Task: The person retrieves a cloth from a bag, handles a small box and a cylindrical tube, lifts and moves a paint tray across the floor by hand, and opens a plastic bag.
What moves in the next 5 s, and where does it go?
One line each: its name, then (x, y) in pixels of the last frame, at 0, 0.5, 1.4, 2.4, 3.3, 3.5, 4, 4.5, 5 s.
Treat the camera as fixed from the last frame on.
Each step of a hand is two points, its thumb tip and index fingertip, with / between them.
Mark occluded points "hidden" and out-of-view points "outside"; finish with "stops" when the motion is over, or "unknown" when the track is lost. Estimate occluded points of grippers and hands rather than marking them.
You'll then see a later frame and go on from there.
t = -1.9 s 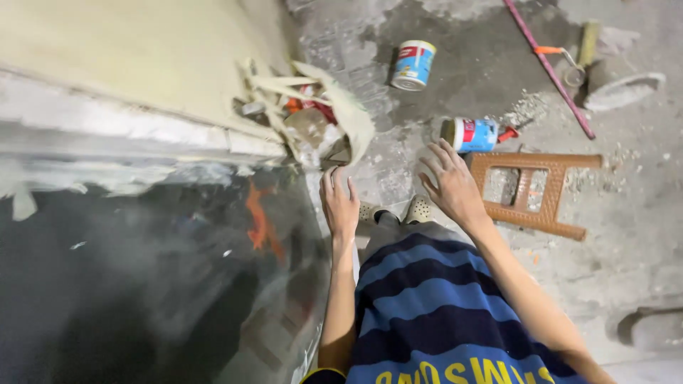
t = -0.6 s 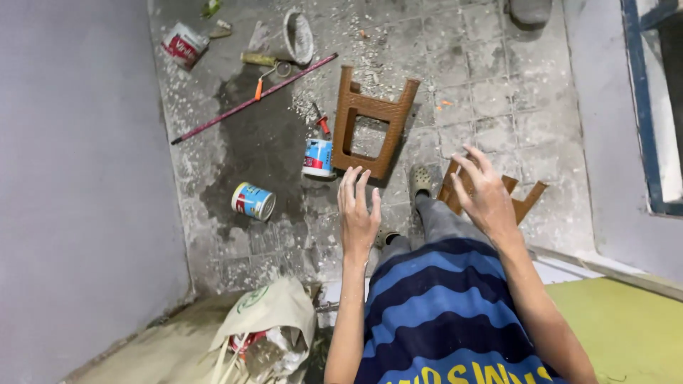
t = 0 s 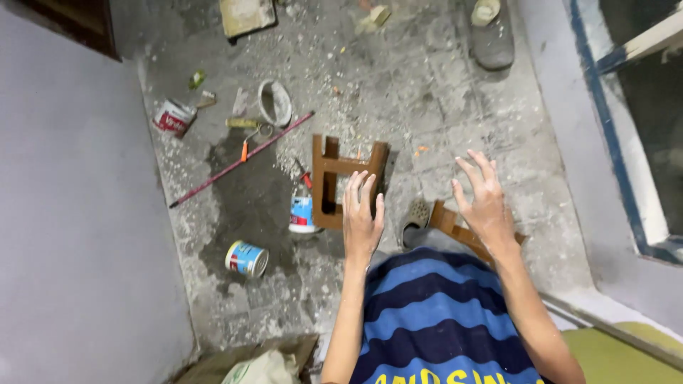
left hand: (379, 196)/(371, 174) (426, 86)/(420, 59) outside outside outside outside outside outside outside
right hand: (455, 182)/(459, 157) (487, 83)/(494, 53) outside outside outside outside outside outside outside

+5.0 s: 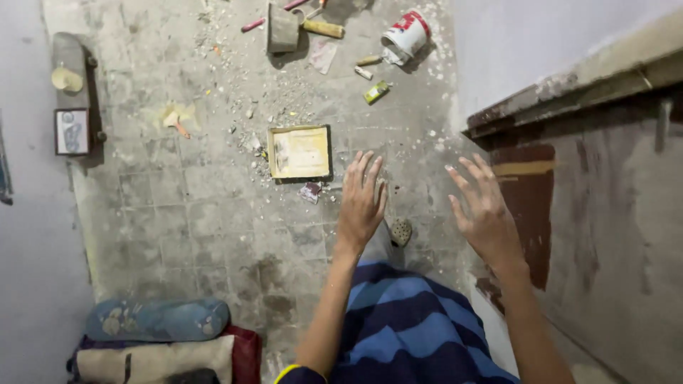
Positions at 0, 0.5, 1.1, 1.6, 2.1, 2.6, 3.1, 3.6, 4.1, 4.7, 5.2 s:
small yellow-green carton box: (377, 92) (377, 92) (377, 92) (377, 92) (381, 100) (384, 45) outside outside (393, 50) (379, 221) (252, 296)
left hand: (385, 185)/(378, 158) (372, 94)/(360, 65) (348, 24)/(332, 0) (345, 79)/(332, 65) (353, 101)/(343, 89) (357, 54)/(343, 39) outside (373, 8)/outside (388, 135)/(351, 132) (384, 299)/(353, 310) (265, 363)/(233, 374)
right hand: (451, 199)/(450, 168) (441, 77)/(440, 45) outside (372, 69)/(367, 56) (390, 102)/(385, 95) (389, 56)/(389, 37) outside outside (422, 64)/(391, 28) (401, 221)/(371, 207) (271, 297)/(242, 281)

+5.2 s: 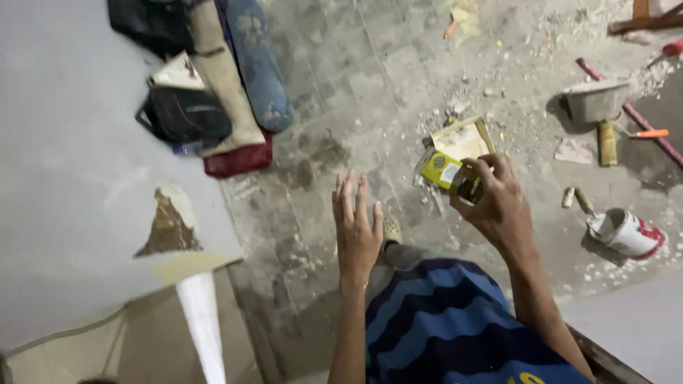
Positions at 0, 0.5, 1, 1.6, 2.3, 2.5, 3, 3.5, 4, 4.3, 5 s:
small yellow-green carton box: (448, 174) (389, 61) outside outside outside outside outside outside outside outside outside
left hand: (378, 203)/(362, 176) (323, 74)/(313, 45) outside outside outside outside outside outside outside outside outside
right hand: (452, 192)/(465, 161) (394, 84)/(405, 50) outside outside outside outside outside outside outside outside outside

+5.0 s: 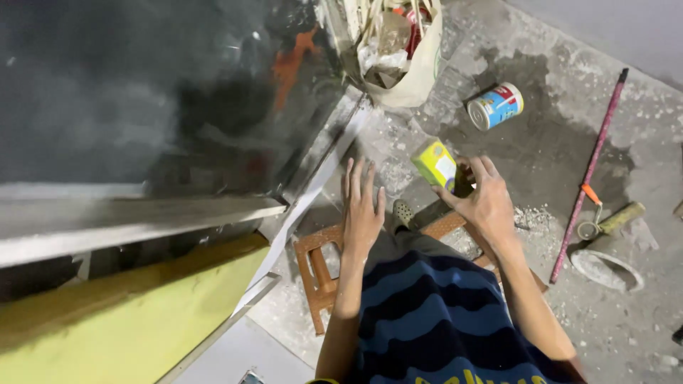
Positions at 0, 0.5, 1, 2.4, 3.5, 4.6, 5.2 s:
small yellow-green carton box: (439, 165) (428, 74) (414, 44) (407, 65) (428, 71) (399, 55) (399, 55)
cream cloth tote bag: (397, 51) (397, 51) (397, 51) (402, 68) (407, 65) (406, 46) (406, 46)
left hand: (381, 188)/(373, 164) (377, 96)/(373, 68) (365, 66)/(368, 51) (364, 81)/(361, 94) (413, 90)/(427, 64) (397, 70)/(405, 50) (418, 49)/(431, 26)
right hand: (438, 190)/(461, 164) (422, 86)/(446, 73) (411, 52)/(430, 46) (403, 66)/(417, 66) (427, 63)/(427, 68) (415, 73)/(425, 65) (456, 96)/(472, 88)

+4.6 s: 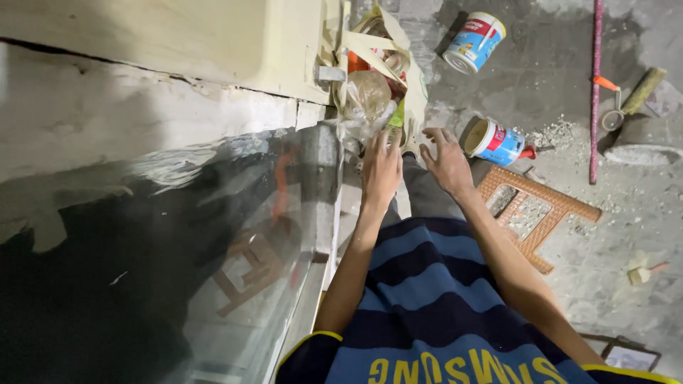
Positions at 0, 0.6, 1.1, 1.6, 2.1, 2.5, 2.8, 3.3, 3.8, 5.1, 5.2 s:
left hand: (398, 152)/(397, 127) (432, 162)/(436, 134) (526, 222)/(545, 198) (580, 269)/(618, 261) (602, 332)/(644, 338) (624, 379)/outside outside outside outside outside outside
right hand: (420, 147)/(425, 132) (495, 189)/(508, 171) (590, 267)/(616, 254) (594, 344)/(622, 346) outside outside outside outside outside outside outside

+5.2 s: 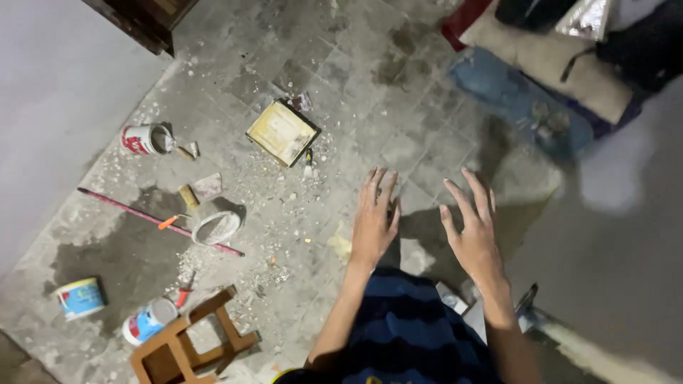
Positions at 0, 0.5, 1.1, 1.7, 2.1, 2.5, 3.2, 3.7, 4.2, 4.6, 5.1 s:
left hand: (398, 202)/(394, 173) (373, 46)/(360, 10) outside outside outside outside outside outside outside (80, 119)/(75, 136) (187, 147)/(187, 160)
right hand: (443, 209)/(449, 182) (417, 17)/outside outside outside outside outside outside outside outside (52, 112)/(38, 124) (191, 142)/(187, 148)

